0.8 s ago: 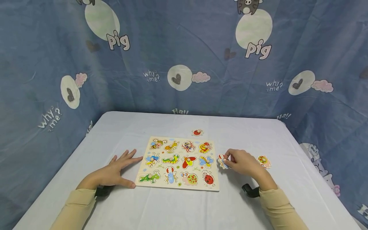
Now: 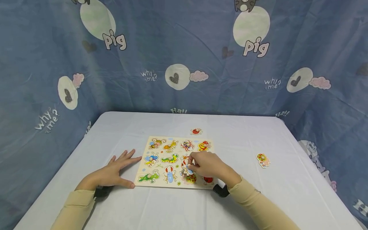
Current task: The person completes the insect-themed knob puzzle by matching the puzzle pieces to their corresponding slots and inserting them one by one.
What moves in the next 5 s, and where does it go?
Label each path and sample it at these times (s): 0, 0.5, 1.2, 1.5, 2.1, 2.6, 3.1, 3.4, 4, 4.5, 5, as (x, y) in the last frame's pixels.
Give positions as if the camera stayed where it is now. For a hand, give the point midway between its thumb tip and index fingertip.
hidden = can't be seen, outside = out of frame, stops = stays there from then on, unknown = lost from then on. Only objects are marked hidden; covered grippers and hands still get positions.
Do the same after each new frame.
blue stag beetle puzzle piece: (187, 166) (172, 174) stops
right hand: (184, 166) (170, 173) (165, 175) (165, 175) (164, 175) (168, 169) (177, 161) (187, 157) (214, 153) (231, 156) (243, 158)

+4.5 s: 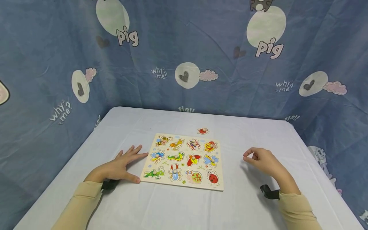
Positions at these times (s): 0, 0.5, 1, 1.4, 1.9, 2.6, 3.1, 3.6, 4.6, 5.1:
pink and yellow snail puzzle piece: (271, 164) (271, 164) (271, 164) (270, 163) (269, 163) (269, 165) (265, 165) (261, 166) (255, 160) (245, 158)
right hand: (238, 157) (250, 161) (256, 164) (258, 165) (261, 165) (263, 162) (260, 163) (258, 165) (252, 159) (241, 157)

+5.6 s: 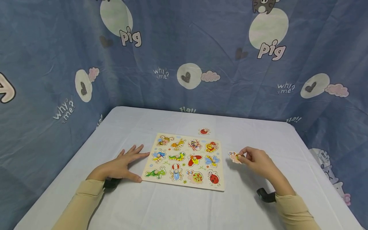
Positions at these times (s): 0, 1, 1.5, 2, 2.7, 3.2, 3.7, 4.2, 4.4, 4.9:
pink and yellow snail puzzle piece: (236, 158) (215, 165) (203, 171) (195, 177) stops
right hand: (233, 157) (211, 165) (201, 170) (191, 175) (190, 177) (191, 177) (195, 158) (201, 137) (201, 134) (203, 134)

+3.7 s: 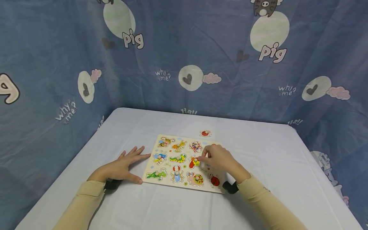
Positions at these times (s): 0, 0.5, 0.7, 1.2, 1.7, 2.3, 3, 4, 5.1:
red ladybug puzzle piece: (205, 134) (205, 134) (205, 134) (205, 133) (205, 133) (205, 132) (203, 132) (211, 132) (216, 145)
right hand: (196, 159) (202, 138) (202, 136) (204, 135) (204, 135) (203, 133) (200, 131) (206, 133) (212, 145)

